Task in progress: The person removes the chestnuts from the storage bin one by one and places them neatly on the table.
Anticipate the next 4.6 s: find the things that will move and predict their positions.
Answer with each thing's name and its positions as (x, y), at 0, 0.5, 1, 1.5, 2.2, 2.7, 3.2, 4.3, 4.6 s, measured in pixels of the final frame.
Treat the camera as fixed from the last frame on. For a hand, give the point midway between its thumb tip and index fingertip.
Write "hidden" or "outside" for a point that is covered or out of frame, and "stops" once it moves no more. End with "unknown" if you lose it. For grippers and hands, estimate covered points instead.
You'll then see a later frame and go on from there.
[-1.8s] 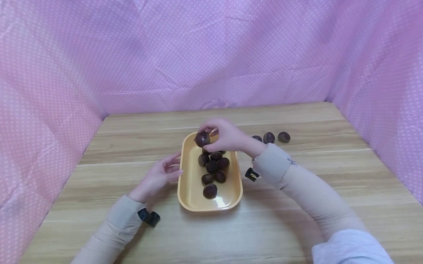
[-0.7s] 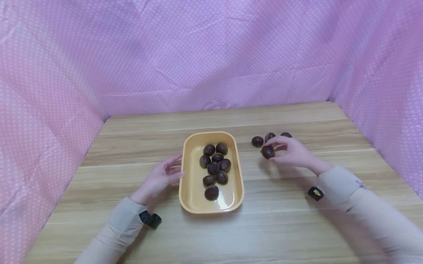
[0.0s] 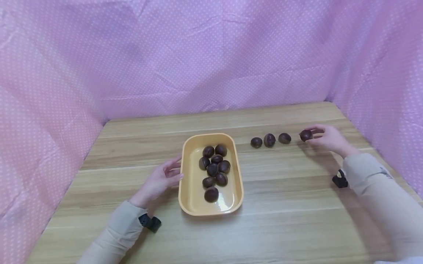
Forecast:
right hand: (307, 136) (302, 137) (300, 139) (302, 130) (274, 141) (244, 144) (209, 141) (188, 154) (192, 157)

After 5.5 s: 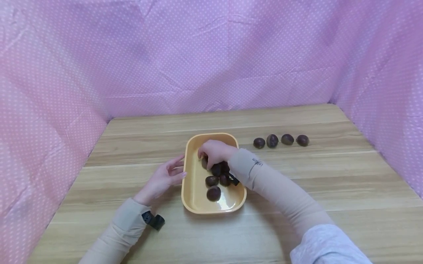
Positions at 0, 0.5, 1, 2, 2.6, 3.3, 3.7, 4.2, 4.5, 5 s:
brown chestnut with a tan base: (205, 162) (205, 163) (201, 156) (200, 147) (220, 161) (269, 154) (291, 151) (314, 146) (319, 140) (320, 140)
right hand: (203, 165) (202, 164) (198, 160) (195, 150) (218, 165) (266, 157) (290, 153) (312, 147) (318, 142) (320, 141)

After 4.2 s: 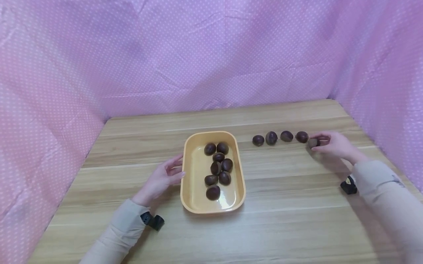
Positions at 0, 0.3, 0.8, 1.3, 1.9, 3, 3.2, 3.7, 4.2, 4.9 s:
brown chestnut with a tan base: (313, 143) (319, 137) stops
right hand: (312, 144) (318, 138) (320, 137) (321, 138) (312, 131) (250, 147) (233, 149) (199, 156) (195, 171) (202, 177)

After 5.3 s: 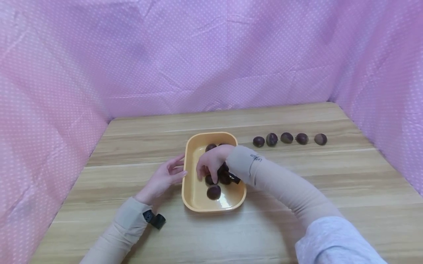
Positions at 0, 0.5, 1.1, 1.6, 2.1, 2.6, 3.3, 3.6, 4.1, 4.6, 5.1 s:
dark brown chestnut: (210, 180) (207, 178) (197, 163) (194, 152) (199, 152) (216, 161) (241, 161) (252, 156) (260, 153) stops
right hand: (206, 183) (207, 183) (195, 167) (190, 155) (195, 155) (212, 164) (237, 163) (249, 158) (258, 155) (261, 158) (259, 158)

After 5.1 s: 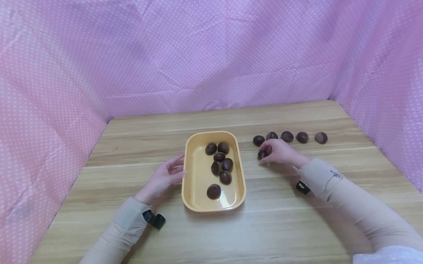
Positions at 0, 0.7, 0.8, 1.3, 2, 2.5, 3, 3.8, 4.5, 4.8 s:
dark brown chestnut: (213, 191) (213, 191) (213, 191) (213, 191) (213, 191) (213, 191) (213, 191) (213, 191) (212, 184) (211, 170)
right hand: (259, 158) (260, 157) (261, 156) (257, 151) (231, 157) (210, 177) (210, 190) (214, 196) (212, 188) (210, 174)

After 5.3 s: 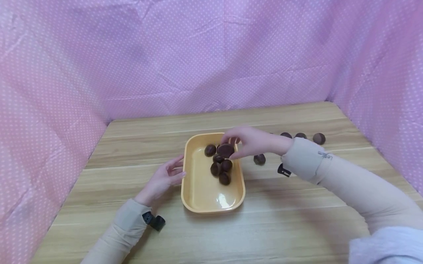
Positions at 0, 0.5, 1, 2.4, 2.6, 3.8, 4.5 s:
dark brown chestnut: (225, 150) (252, 142) (268, 142) (277, 156) stops
right hand: (225, 154) (250, 145) (267, 146) (277, 157) (276, 158) (273, 146) (243, 135)

